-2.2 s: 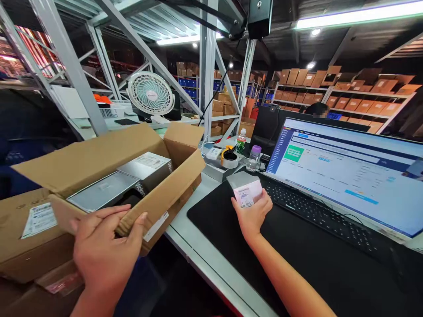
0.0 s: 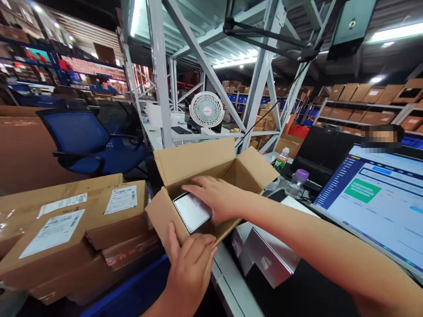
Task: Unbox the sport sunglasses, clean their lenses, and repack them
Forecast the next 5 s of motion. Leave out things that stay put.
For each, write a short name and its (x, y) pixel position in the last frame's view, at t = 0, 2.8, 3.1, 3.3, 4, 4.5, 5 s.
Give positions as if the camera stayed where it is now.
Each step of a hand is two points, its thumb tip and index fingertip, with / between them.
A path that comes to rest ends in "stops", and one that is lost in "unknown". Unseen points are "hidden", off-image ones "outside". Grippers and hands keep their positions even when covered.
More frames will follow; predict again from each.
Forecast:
brown cardboard carton: (208, 194) hidden (195, 195) (194, 188) (189, 188) stops
silver sunglasses box: (243, 245) (243, 245) (243, 245) (243, 245) (243, 245) (243, 245) (256, 235)
silver sunglasses box: (278, 251) (278, 251) (278, 251) (278, 251) (276, 246) (268, 222) (274, 216)
silver sunglasses box: (193, 211) (299, 210) (299, 210) (299, 210) (299, 210) (328, 208) outside
right hand: (214, 216)/(185, 188) outside/(378, 298) outside/(358, 295) outside/(360, 297) (339, 242)/(311, 173) (352, 238)/(329, 188) outside

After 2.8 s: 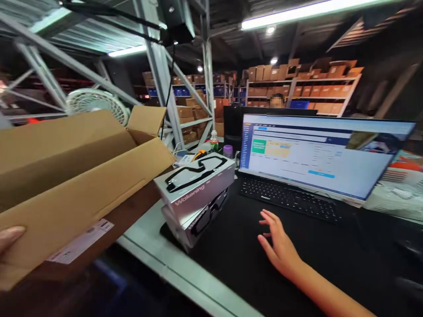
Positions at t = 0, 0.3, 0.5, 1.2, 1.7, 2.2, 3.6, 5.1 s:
brown cardboard carton: hidden (63, 222) (68, 215) (19, 222) (19, 222) (19, 222) hidden hidden
silver sunglasses box: (202, 225) (202, 225) (202, 225) (202, 225) (202, 225) (198, 218) (202, 207) (202, 207)
silver sunglasses box: (195, 211) (195, 211) (195, 211) (189, 220) (179, 205) (190, 196) (218, 182) (218, 182)
silver sunglasses box: (196, 180) (196, 180) (196, 180) (196, 180) (214, 171) (303, 240) (309, 237) (273, 244)
right hand: (260, 235)/(259, 213) (258, 237)/(255, 218) (258, 238)/(255, 218) (225, 192)/(196, 149) (231, 185)/(217, 155) (325, 264)/(308, 220) (327, 261)/(314, 210) (323, 251)/(307, 241)

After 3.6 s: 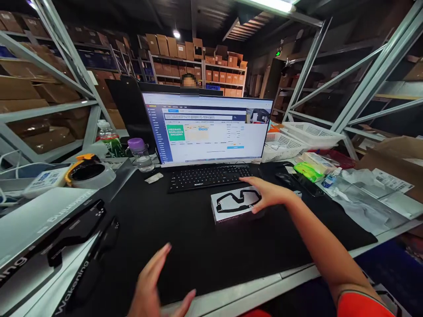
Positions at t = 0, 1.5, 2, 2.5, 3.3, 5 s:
silver sunglasses box: (236, 204) (208, 229) (218, 215) (209, 231) (207, 235) hidden
left hand: (194, 275)/(176, 239) (190, 250)/(175, 216) unknown
right hand: (249, 214)/(235, 180) (244, 211)/(235, 208) (246, 216)/(232, 201) (242, 210)/(235, 206) (250, 214)/(232, 210) (337, 182)/(338, 180)

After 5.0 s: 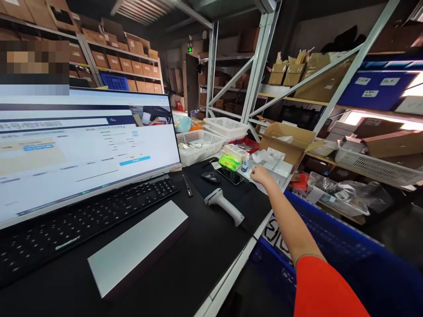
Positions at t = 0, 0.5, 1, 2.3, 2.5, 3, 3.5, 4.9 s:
white inner box tray: (139, 248) (139, 248) (139, 248) outside outside outside outside outside
white paper cards and leaflet: hidden hidden hidden (119, 244) (119, 244) (99, 275) outside outside

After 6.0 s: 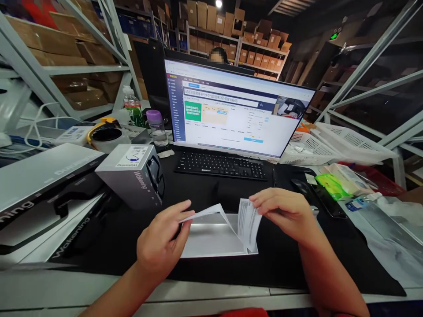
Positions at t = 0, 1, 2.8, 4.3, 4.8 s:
white inner box tray: (215, 238) (215, 238) (215, 238) (209, 230) (210, 195)
white paper cards and leaflet: (231, 222) (205, 223) (223, 205) (226, 187) (226, 187)
black zippered sunglasses case: hidden hidden hidden (235, 196) (266, 175)
left hand: (187, 222)/(194, 218) (210, 253)/(215, 221) (185, 222)/(182, 207) (181, 261)/(173, 260) (190, 212)/(189, 217)
right hand: (260, 211)/(258, 219) (228, 214)/(226, 220) (261, 195)/(252, 191) (247, 208)/(231, 186) (276, 182)/(257, 170)

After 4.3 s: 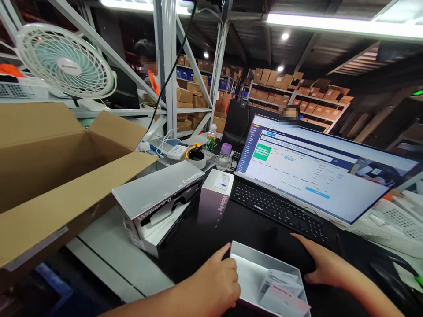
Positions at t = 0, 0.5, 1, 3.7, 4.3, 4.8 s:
white inner box tray: (268, 280) (273, 238) (301, 236) stops
black zippered sunglasses case: (291, 249) (349, 243) (290, 270) (258, 246) (270, 249) (271, 266)
left hand: (238, 303)/(231, 297) (249, 248)/(249, 253) (291, 261)/(291, 239) (240, 198)/(260, 211) (262, 247)/(256, 233) (288, 307)/(277, 276)
right hand: (310, 274)/(289, 235) (376, 261)/(334, 231) (314, 271)/(275, 265) unknown

